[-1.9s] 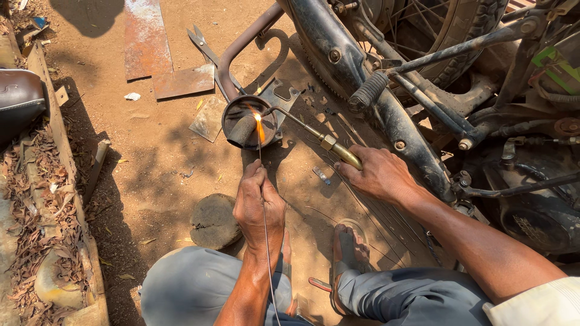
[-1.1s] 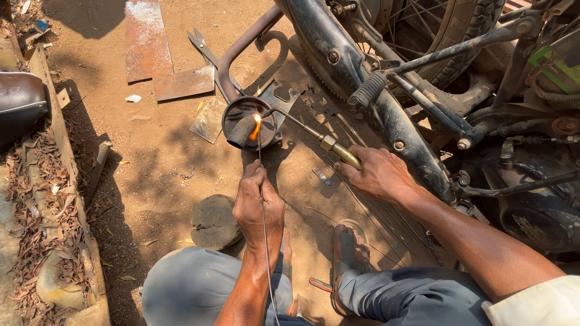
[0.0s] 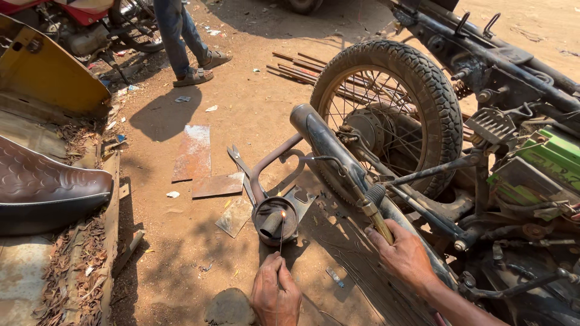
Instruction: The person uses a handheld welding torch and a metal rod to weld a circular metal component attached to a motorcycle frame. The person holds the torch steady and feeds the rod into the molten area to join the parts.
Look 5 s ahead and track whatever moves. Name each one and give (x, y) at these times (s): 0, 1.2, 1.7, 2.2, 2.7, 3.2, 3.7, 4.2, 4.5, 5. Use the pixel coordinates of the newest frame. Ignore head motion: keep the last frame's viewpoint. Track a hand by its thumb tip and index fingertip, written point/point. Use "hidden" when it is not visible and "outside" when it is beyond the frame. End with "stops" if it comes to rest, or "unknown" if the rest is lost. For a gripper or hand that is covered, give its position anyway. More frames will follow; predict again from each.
brass gas welding torch: (370, 208) (341, 240) stops
thin metal filler rod: (278, 269) (268, 278) (270, 264) (268, 260) (267, 262) (268, 261) (269, 264) (267, 263) stops
left hand: (279, 258)/(275, 253) (276, 270)/(270, 262) (268, 286)/(262, 272) (269, 285)/(264, 273) (269, 287)/(263, 274) (277, 282)/(263, 270) (270, 277)/(264, 269) (271, 269)/(263, 263) (268, 269)/(262, 263) (266, 270)/(262, 262)
right hand: (367, 227)/(375, 230) (351, 260)/(354, 252) (347, 262)/(351, 253) (348, 260)/(352, 252) (347, 259)/(353, 252) (348, 260)/(353, 254) stops

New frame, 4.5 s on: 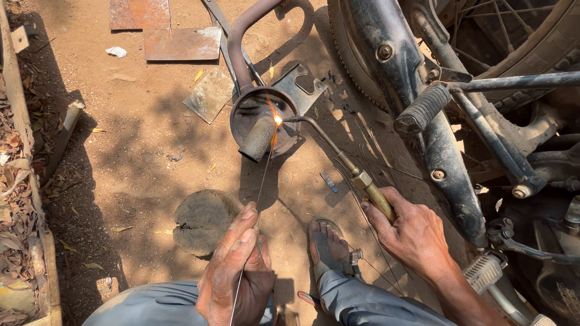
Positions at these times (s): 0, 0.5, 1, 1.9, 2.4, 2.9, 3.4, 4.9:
brass gas welding torch: (362, 180) (360, 181) (360, 182) (359, 180) (362, 178) (359, 180) (359, 179) (405, 198)
thin metal filler rod: (255, 224) (250, 223) (255, 221) (254, 221) (253, 223) (252, 222) (253, 219) (272, 230)
left hand: (257, 231)/(248, 227) (253, 234)/(247, 223) (253, 235)/(253, 228) (254, 227)/(253, 225) (254, 232)/(252, 221) (253, 226)/(250, 221) (252, 224)/(248, 218) (268, 226)/(265, 227)
right hand: (364, 207)/(372, 200) (365, 208)/(372, 201) (364, 209)/(370, 200) (364, 207)/(370, 204) (368, 209)/(372, 202) (365, 208)/(370, 202) (367, 208)/(370, 204) (395, 225)/(397, 220)

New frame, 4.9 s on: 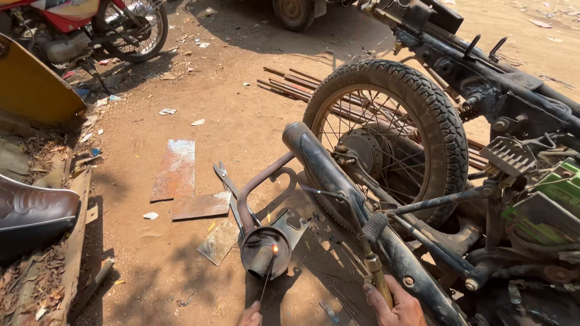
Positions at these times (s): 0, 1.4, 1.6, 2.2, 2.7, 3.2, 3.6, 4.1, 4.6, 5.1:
brass gas welding torch: (372, 263) (384, 248) (363, 245) (341, 265) (333, 257) stops
thin metal filler rod: (264, 290) (261, 287) (259, 283) (245, 323) (242, 306) (243, 305) (242, 307) (242, 307) (241, 309) (240, 312)
left hand: (261, 287)/(259, 287) (259, 292)/(255, 288) (256, 292)/(253, 288) (251, 304)/(247, 299) (247, 305)/(239, 302) stops
right hand: (368, 287)/(371, 284) (382, 272)/(388, 285) (368, 274)/(374, 274) (349, 291)/(356, 285) (342, 283)/(349, 276) (340, 281)/(347, 274) stops

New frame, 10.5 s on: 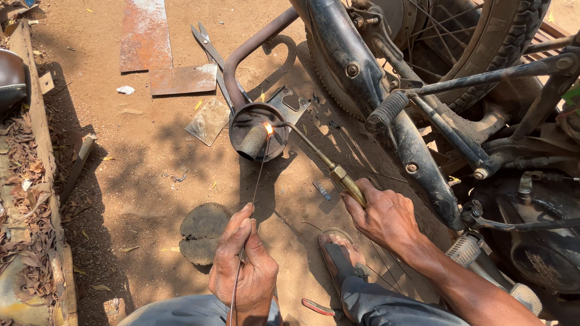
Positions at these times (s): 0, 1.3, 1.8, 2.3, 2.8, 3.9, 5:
thin metal filler rod: (246, 226) (249, 225) (250, 226) (251, 225) (260, 226) (261, 226) (266, 224)
left hand: (254, 224)/(246, 225) (254, 224)/(246, 226) (256, 225)/(248, 226) (255, 226)/(249, 228) (264, 224)/(258, 216) (266, 226)/(262, 218) (270, 228)/(265, 221)

